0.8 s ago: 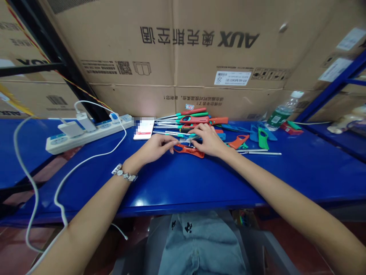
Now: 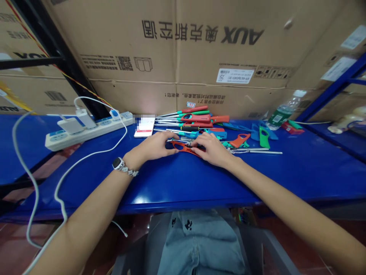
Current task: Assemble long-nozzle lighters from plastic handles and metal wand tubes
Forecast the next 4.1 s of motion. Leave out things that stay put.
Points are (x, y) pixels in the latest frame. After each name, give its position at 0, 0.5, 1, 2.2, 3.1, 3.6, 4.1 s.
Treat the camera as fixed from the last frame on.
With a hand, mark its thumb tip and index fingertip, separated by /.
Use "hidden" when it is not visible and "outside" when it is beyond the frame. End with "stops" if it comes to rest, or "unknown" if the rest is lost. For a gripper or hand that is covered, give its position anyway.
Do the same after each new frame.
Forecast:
metal wand tube with lighter mechanism: (173, 141) (172, 144) (169, 147) (164, 149) stops
left hand: (179, 151)/(179, 143) (182, 155)/(180, 148) (182, 155)/(178, 149) (184, 150)/(183, 151) (186, 158)/(184, 157) (189, 156)/(190, 156) (188, 157)/(190, 155)
right hand: (191, 149)/(190, 150) (190, 151)/(186, 152) (190, 153)/(187, 154) (193, 153)/(187, 151) (195, 159)/(189, 152) (198, 154)/(190, 154) (195, 142)/(191, 145)

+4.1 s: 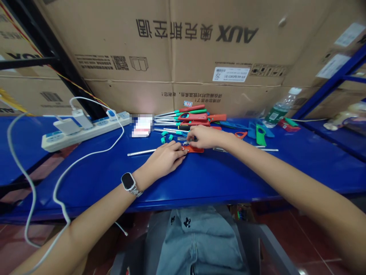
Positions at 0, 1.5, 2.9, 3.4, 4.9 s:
orange handle shell half: (190, 150) (191, 151) hidden (183, 150) (173, 148)
left hand: (185, 156)/(187, 154) (186, 157)/(189, 152) (189, 150)/(191, 148) (164, 147)/(168, 144) (162, 147)/(167, 149)
right hand: (192, 142)/(188, 144) (198, 158)/(190, 145) (195, 147)/(190, 144) (191, 151)/(184, 146) (175, 151)/(170, 148)

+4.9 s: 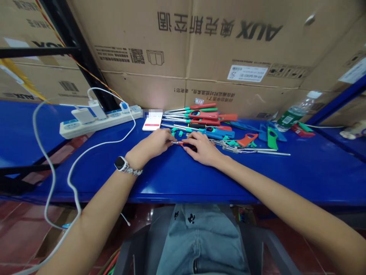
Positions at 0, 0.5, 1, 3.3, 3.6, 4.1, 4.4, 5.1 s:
orange handle shell half: (182, 144) (184, 145) (191, 146) (200, 147) stops
metal wand tube with lighter mechanism: (173, 142) (172, 143) (176, 141) (182, 139) stops
orange handle shell half: (247, 140) (247, 140) (247, 140) (248, 132) (241, 117) (205, 113) (199, 125) (210, 128)
left hand: (172, 142)/(176, 145) (177, 145)/(181, 143) (172, 141)/(180, 136) (244, 131)/(241, 134) (237, 120)/(230, 123) (192, 121)/(185, 137) (185, 119)/(180, 131) (190, 124)/(187, 129)
right hand: (184, 147)/(180, 143) (184, 147)/(180, 142) (196, 139)/(188, 137) (264, 132)/(256, 126) (258, 129)/(256, 127) (213, 115)/(203, 111) (210, 129)/(204, 125) (227, 128)/(219, 120)

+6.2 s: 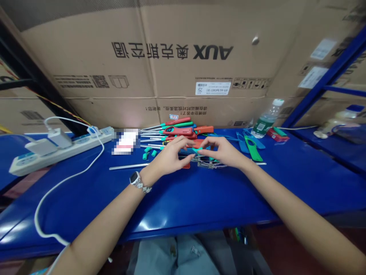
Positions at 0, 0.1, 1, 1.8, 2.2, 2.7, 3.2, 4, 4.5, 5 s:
orange handle shell half: (184, 166) (184, 166) (184, 166) (172, 166) (171, 166) (173, 166) (173, 167) stops
small teal plastic trigger: (196, 151) (186, 153) (165, 157) (162, 164) (162, 166) (164, 166) (164, 166) (164, 167) (163, 165) (166, 168)
left hand: (194, 155)/(197, 149) (190, 159)/(190, 151) (162, 157)/(165, 157) (158, 162)/(165, 164) (157, 162)/(161, 165) (159, 164)/(166, 166) (158, 163)/(165, 165) (159, 164)/(161, 166) stops
right hand: (197, 152)/(200, 152) (188, 155)/(191, 154) (164, 162)/(166, 159) (170, 160)/(170, 162) (173, 166)/(170, 166) (175, 166)/(170, 166) (174, 166)/(171, 167) (175, 166)/(171, 166) (175, 166)/(171, 167) (171, 165)/(171, 166)

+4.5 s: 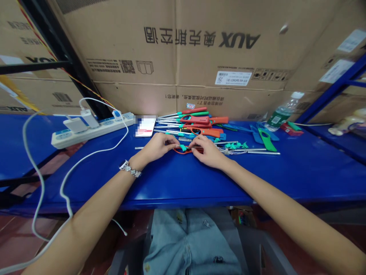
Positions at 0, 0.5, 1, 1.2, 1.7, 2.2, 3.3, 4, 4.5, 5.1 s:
orange handle shell half: (207, 131) (207, 131) (207, 131) (207, 131) (207, 131) (207, 131) (203, 131) (196, 125) (194, 137) (193, 144)
left hand: (180, 146)/(180, 147) (181, 148)/(181, 149) (180, 155)/(181, 154) (181, 154)/(181, 155) (180, 153)/(180, 155) (182, 153)/(182, 155) (184, 136)/(183, 139) (179, 130)/(179, 131) (182, 134)/(182, 135) (179, 139)/(180, 141)
right hand: (193, 149)/(189, 150) (190, 148)/(189, 148) (187, 149)/(187, 150) (186, 149)/(185, 150) (187, 149)/(185, 150) (188, 149)/(188, 150) (211, 134)/(206, 130) (202, 132)/(194, 128) (194, 137)/(186, 136) (191, 148)/(187, 141)

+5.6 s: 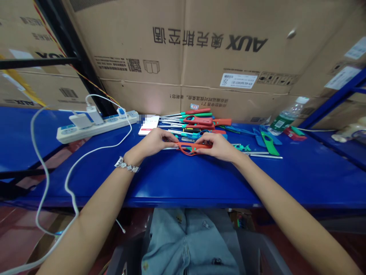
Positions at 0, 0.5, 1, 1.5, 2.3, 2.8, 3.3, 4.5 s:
metal wand tube with lighter mechanism: (170, 148) (172, 147) hidden hidden hidden hidden hidden (156, 143)
small teal plastic trigger: (193, 150) (192, 149) (191, 150) (191, 150) (191, 149) (192, 150) (185, 148) (187, 151)
left hand: (179, 146)/(179, 145) (180, 146)/(181, 145) (179, 148)/(180, 146) (179, 149)/(180, 148) (180, 149)/(180, 149) (181, 149)/(180, 148) (174, 148)/(174, 148) (187, 156)/(189, 149)

